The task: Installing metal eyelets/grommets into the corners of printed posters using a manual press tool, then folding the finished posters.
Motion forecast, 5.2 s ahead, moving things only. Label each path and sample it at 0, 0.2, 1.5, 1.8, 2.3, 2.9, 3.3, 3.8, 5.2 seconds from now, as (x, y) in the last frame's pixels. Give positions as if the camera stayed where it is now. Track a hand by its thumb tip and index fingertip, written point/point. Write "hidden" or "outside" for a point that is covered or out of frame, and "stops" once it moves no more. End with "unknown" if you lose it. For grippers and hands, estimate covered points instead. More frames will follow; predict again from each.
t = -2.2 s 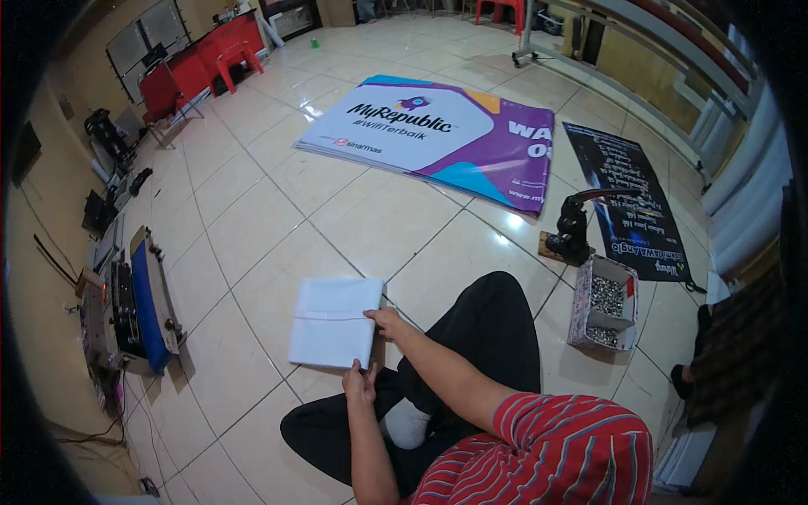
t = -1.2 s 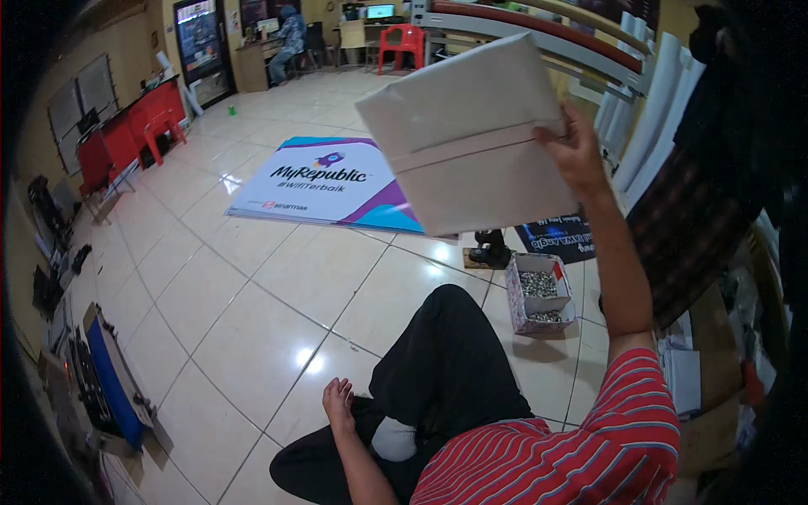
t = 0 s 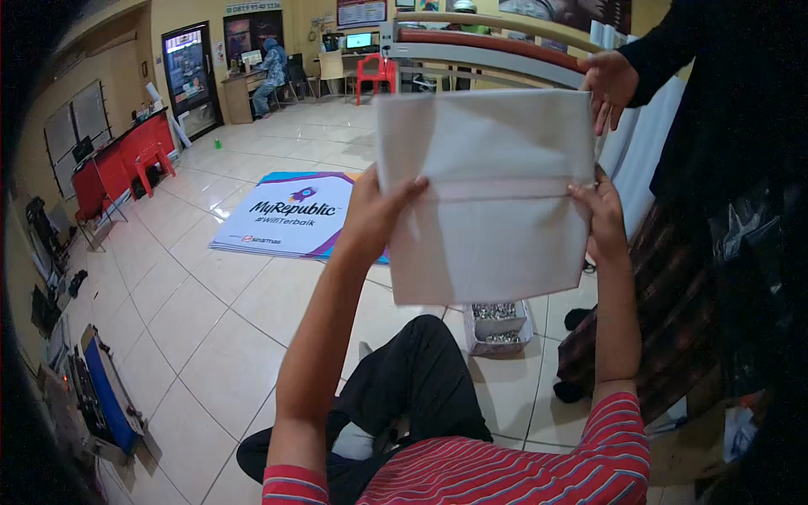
folded white poster: (487, 196) (532, 164) hidden hidden hidden hidden hidden hidden hidden
purple and white MyRepublic banner: (309, 215) (309, 215) (326, 225) (332, 226) (337, 235) (322, 246) (303, 257) (306, 249) (306, 249)
black menu poster: (512, 234) (512, 234) (512, 234) (512, 234) (512, 234) (512, 234) (512, 234) (512, 234) (487, 257)
manual eyelet press with lever: (448, 268) (448, 268) (448, 268) (448, 268) (448, 268) (448, 268) (449, 268) (498, 317) (582, 364)
box of metal eyelets: (499, 326) (499, 326) (499, 326) (499, 326) (499, 326) (507, 322) (588, 318) stops
left hand: (425, 182)/(417, 167) (495, 121)/(484, 113) (333, 371)/(335, 370) (330, 334)/(332, 334) (341, 308)/(353, 319) (276, 320)/(281, 323) (250, 336)/(257, 338) (364, 314)/(363, 316) (463, 313)/(462, 296)
right hand: (574, 186)/(575, 158) (610, 183)/(611, 166) (416, 259)/(427, 262) (416, 258)/(418, 262) (349, 314)/(351, 323) (458, 318)/(474, 311) (458, 281)/(462, 259) (498, 325)/(505, 321) (577, 373)/(587, 381)

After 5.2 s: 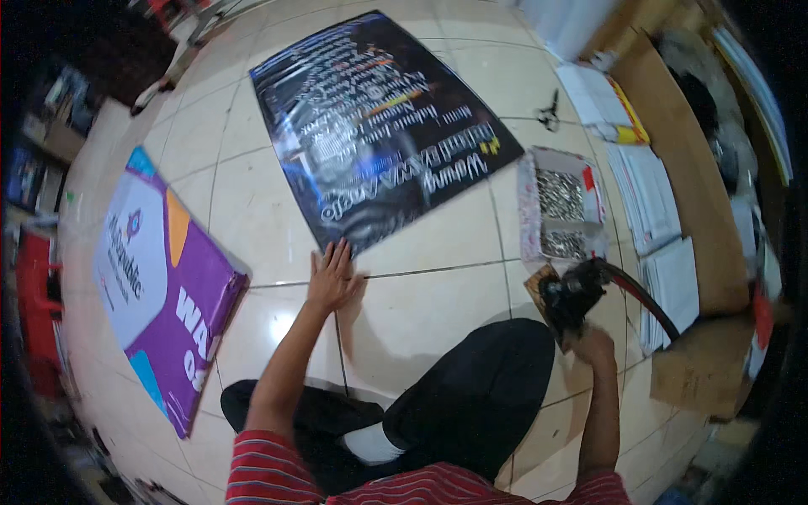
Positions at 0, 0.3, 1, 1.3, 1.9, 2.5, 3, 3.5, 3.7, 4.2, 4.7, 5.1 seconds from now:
black menu poster: (372, 126) (346, 193) (390, 220) (383, 221) (345, 44) (376, 196) (398, 213) (416, 208) (417, 215) (407, 214) (388, 213) (377, 209)
left hand: (360, 275)/(346, 245) (294, 320)/(285, 320) (271, 228)/(251, 228) (245, 219)/(254, 222) (100, 185)/(110, 180) (335, 333)/(334, 331) (296, 303)/(269, 301) (385, 312)/(385, 292) (406, 326)/(410, 305) (402, 325)/(405, 305) (270, 288)/(264, 283) (273, 285)/(265, 280)
right hand: (567, 323)/(581, 317) (489, 281)/(496, 253) (486, 191)/(497, 184) (498, 171)/(495, 172) (613, 73)/(596, 65) (434, 243)/(446, 223) (472, 257)/(496, 229) (458, 246)/(478, 226) (460, 248)/(479, 228) (456, 250)/(476, 229) (455, 252)/(477, 231) (441, 274)/(453, 262)

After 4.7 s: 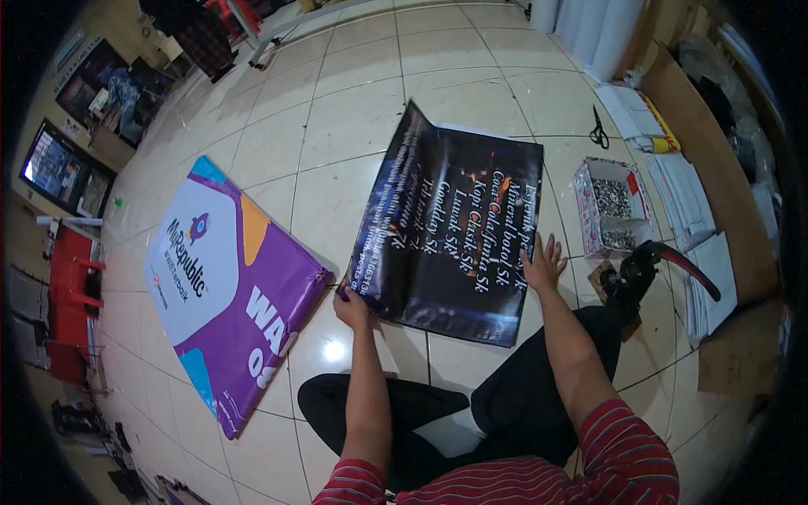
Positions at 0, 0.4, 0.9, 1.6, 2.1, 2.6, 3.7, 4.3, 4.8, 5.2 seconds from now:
black menu poster: (452, 230) (448, 227) (450, 202) (438, 207) (442, 173) (432, 186) (442, 196) (434, 199) stops
manual eyelet press with lever: (627, 284) (627, 284) (627, 284) (627, 284) (588, 277) (501, 303) stops
box of metal eyelets: (611, 208) (611, 208) (611, 208) (611, 208) (611, 208) (611, 208) (636, 288) (645, 304) stops
left hand: (352, 287)/(345, 283) (353, 287)/(344, 282) (384, 288)/(384, 289) (431, 291)/(426, 288) (430, 257)/(427, 254) (423, 280)/(425, 279) (448, 292)/(447, 290) (437, 304)/(440, 307) stops
right hand: (525, 255)/(542, 236) (512, 276)/(521, 266) (530, 269)/(536, 244) (641, 310)/(653, 295) (590, 286)/(589, 263) (523, 309)/(517, 276) (634, 318)/(644, 305) (636, 333)/(642, 327) (546, 275)/(545, 269) (505, 285)/(496, 294)

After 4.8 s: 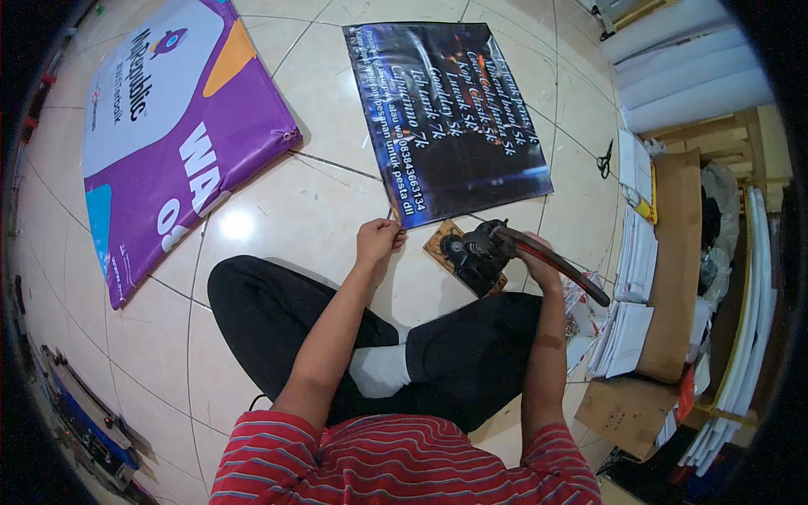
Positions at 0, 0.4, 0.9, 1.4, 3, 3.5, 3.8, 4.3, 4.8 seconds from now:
black menu poster: (448, 120) (455, 118) (453, 118) (452, 117) (468, 129) (462, 129) (474, 132) (459, 132) (456, 134)
left hand: (403, 225)/(405, 228) (404, 223)/(408, 227) (413, 207)/(416, 208) (405, 220)/(409, 221) (395, 213)/(395, 218) (382, 214)/(382, 216) (389, 215)/(391, 218) (393, 221)/(394, 223) (398, 221)/(401, 224)
right hand: (521, 250)/(520, 244) (491, 239)/(470, 242) (487, 270)/(489, 241) (487, 232)/(483, 230) (598, 327)/(601, 317) (564, 330)/(567, 327) (541, 335)/(542, 329) (564, 293)/(564, 284) (484, 239)/(480, 235)

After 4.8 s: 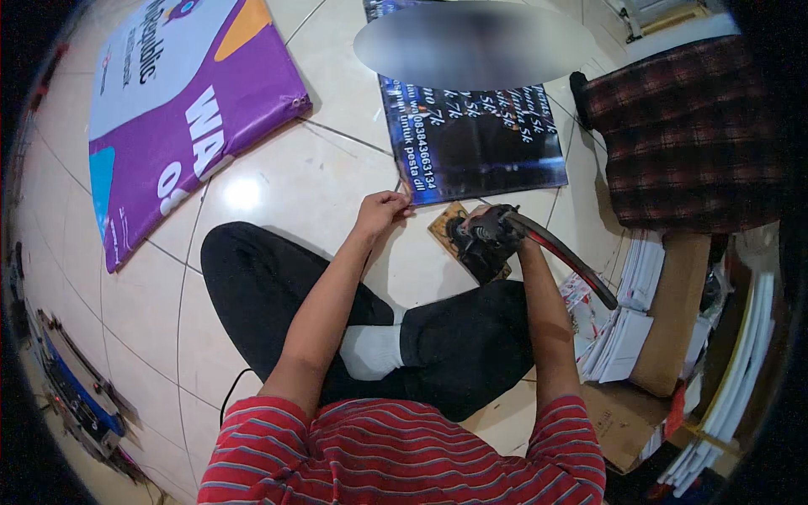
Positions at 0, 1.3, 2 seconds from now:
black menu poster: (473, 114) (469, 97) (463, 97)
manual eyelet press with lever: (480, 240) (441, 221) (430, 220)
right hand: (494, 225)/(489, 220) (438, 225)/(450, 213) (569, 280)/(566, 276)

